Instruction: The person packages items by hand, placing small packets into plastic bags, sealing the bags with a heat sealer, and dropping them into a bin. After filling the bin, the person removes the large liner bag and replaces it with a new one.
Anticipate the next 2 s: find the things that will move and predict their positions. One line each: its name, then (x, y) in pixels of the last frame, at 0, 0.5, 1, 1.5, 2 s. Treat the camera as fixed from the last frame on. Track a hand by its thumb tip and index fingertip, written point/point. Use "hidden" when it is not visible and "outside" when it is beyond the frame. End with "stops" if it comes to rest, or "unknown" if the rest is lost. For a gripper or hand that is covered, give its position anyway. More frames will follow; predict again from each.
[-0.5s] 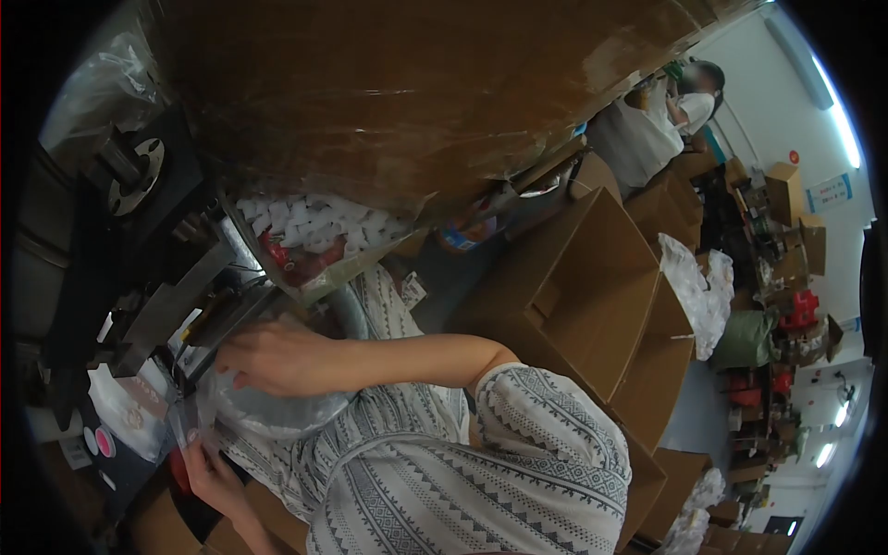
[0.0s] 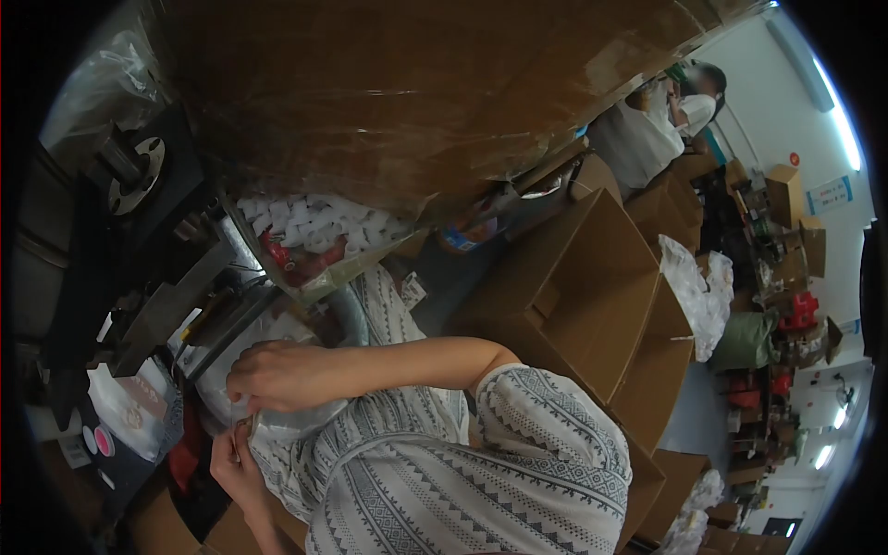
clear plastic pouch with gold label: (247, 382) (252, 380) (255, 395) (256, 362) (258, 361)
left hand: (240, 429)/(237, 431) (253, 428)/(253, 426) (266, 420)/(269, 413) (208, 347)/(221, 348) (195, 418)/(161, 407)
right hand: (259, 414)/(248, 398) (272, 415)/(260, 401) (265, 356)/(247, 326) (287, 304)/(274, 284) (318, 241)/(315, 227)

